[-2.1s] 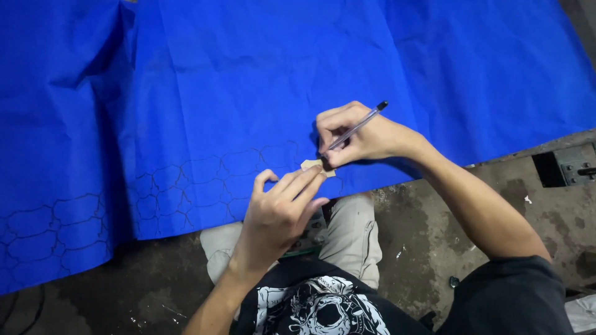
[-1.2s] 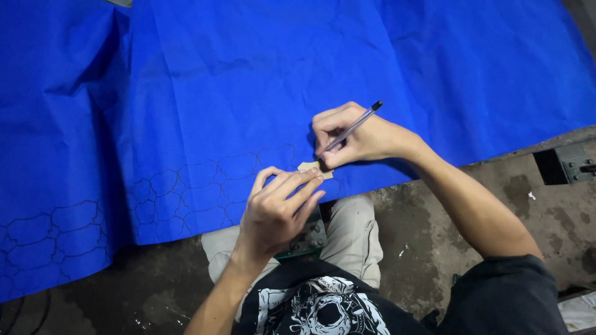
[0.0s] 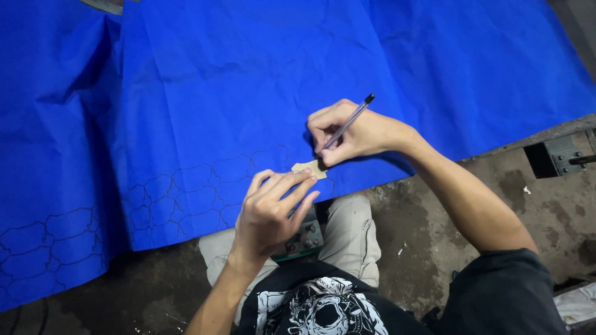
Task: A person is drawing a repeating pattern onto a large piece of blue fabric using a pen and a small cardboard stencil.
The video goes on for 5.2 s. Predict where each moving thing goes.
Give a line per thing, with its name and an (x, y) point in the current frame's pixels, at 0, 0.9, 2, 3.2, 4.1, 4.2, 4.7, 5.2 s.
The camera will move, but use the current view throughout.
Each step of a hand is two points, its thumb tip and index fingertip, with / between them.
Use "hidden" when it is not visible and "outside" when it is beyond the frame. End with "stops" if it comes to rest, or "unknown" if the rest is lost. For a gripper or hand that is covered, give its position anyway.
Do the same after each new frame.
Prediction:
clear ballpoint pen with black ends: (346, 126) (387, 111) (381, 134) (378, 141) (379, 144) stops
small cardboard stencil: (309, 170) (311, 170) (285, 156) stops
left hand: (316, 191)/(316, 179) (316, 194)/(315, 180) (284, 167)/(289, 155) (287, 170)/(292, 163) stops
right hand: (318, 159)/(320, 154) (340, 121)/(341, 115) (338, 154)/(341, 148) (334, 157)/(341, 157) (333, 159)/(341, 159) (333, 160)/(342, 159) stops

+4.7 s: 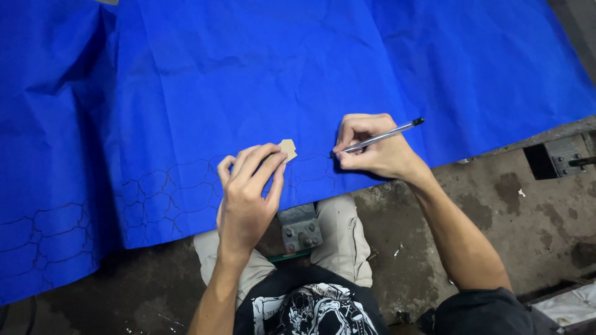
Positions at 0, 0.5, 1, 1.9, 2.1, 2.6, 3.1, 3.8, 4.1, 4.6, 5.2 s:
clear ballpoint pen with black ends: (377, 138) (378, 142) (380, 137) (370, 139) (370, 139) (372, 139) (373, 138) (367, 144) (369, 145) (368, 146) (378, 134)
right hand: (330, 153)/(340, 154) (330, 156)/(342, 157) (335, 152)/(344, 151) (324, 150)/(332, 152) (325, 151)/(335, 153) (324, 153)/(336, 154) (326, 152)/(337, 152) (322, 155)/(329, 155) (321, 153)/(332, 155) (322, 152)/(333, 155) (332, 140)/(337, 139)

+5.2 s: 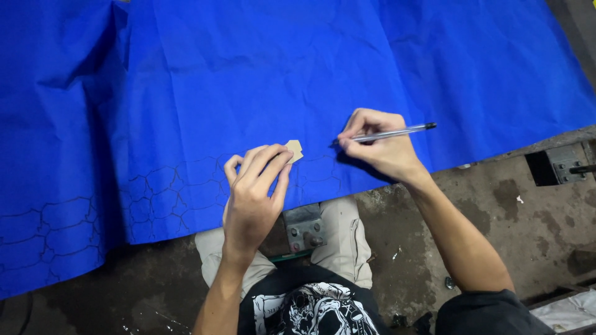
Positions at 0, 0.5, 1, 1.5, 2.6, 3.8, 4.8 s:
clear ballpoint pen with black ends: (384, 135) (392, 156) (388, 160) stops
small cardboard stencil: (290, 153) (291, 157) (290, 155) (290, 156) (290, 156) (289, 171) (287, 166)
left hand: (287, 165)/(293, 157) (291, 167)/(295, 159) (291, 167)/(294, 161) (291, 167)/(294, 160) (290, 168)/(295, 161) (292, 181)/(295, 173) (293, 180)/(294, 171)
right hand: (338, 140)/(343, 139) (344, 167)/(350, 163) (340, 168)/(352, 168) (338, 169)/(353, 172) (336, 164)/(353, 170) (336, 172)/(352, 174) (334, 170)/(354, 175)

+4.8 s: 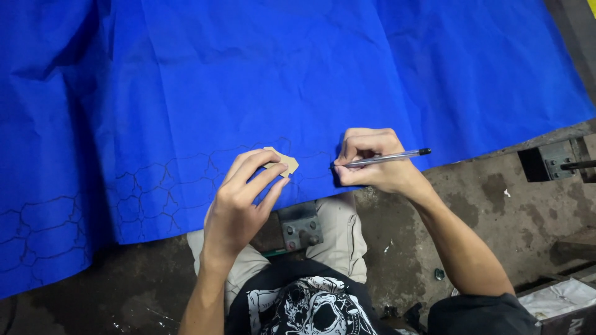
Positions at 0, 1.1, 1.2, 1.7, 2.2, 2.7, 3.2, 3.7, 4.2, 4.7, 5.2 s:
clear ballpoint pen with black ends: (382, 159) (360, 144) (351, 139) (342, 149) (343, 151) (354, 142) (348, 149) (348, 151) (350, 147) (351, 147) (368, 133)
small cardboard stencil: (281, 162) (260, 157) (259, 157) (260, 160) (261, 160) (261, 161) (261, 160) (262, 163) stops
left hand: (288, 177)/(288, 167) (267, 164)/(264, 160) (269, 165)/(265, 163) (274, 169)/(268, 165) (275, 168)/(269, 164) (274, 168)/(269, 166) (274, 168)/(269, 166) (275, 170)/(269, 166) (279, 171)/(273, 162) stops
right hand: (329, 166)/(350, 171) (316, 159)/(318, 150) (308, 156)/(309, 147) (297, 162)/(303, 160) (296, 161)/(306, 163) (307, 152)/(317, 152) (298, 157)/(312, 159) (296, 157)/(313, 160) (300, 155)/(312, 157) (299, 156)/(317, 159) (313, 140)/(324, 143)

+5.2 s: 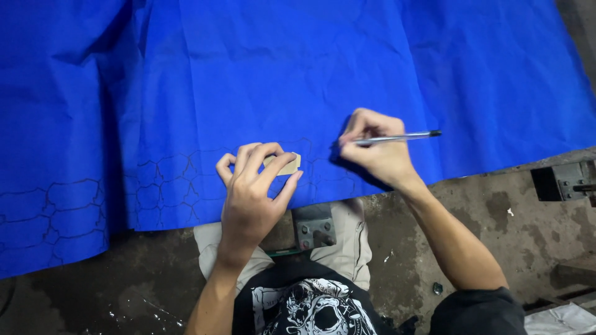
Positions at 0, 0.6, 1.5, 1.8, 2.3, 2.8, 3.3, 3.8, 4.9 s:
clear ballpoint pen with black ends: (389, 139) (377, 148) (370, 159) (369, 161) (373, 157) (370, 160) (391, 135) (393, 137) (393, 154)
small cardboard stencil: (284, 164) (287, 166) (285, 166) (285, 167) (285, 167) (284, 166) (281, 168) (285, 170) (335, 149)
left hand: (300, 170)/(295, 159) (302, 173)/(299, 162) (302, 172)/(297, 161) (302, 174)/(297, 163) (301, 174)/(296, 162) (300, 171)/(295, 161) (298, 173)/(294, 160) (299, 180)/(296, 163) (336, 163)/(338, 128)
right hand: (334, 142)/(344, 145) (326, 163)/(335, 162) (320, 173)/(339, 175) (318, 174)/(336, 177) (321, 173)/(337, 173) (319, 175)/(339, 177) (343, 129)/(353, 131) (350, 129)/(353, 125) (349, 144)/(350, 136)

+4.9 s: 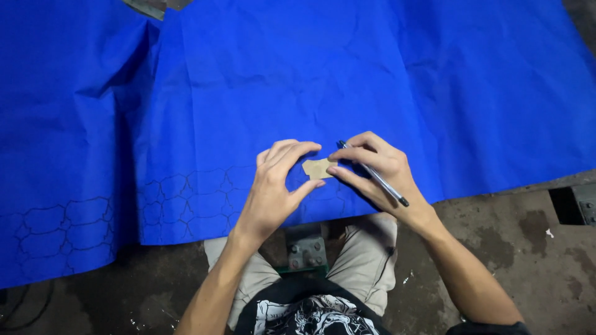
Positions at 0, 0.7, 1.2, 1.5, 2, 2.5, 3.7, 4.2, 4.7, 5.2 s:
left hand: (322, 182)/(321, 149) (313, 177)/(314, 146) (313, 178)/(312, 148) (313, 178)/(312, 148) (313, 180)/(311, 145) (313, 180)/(310, 144) (310, 172)/(311, 142) (315, 176)/(307, 138) (313, 179)/(306, 135) (314, 179)/(303, 132)

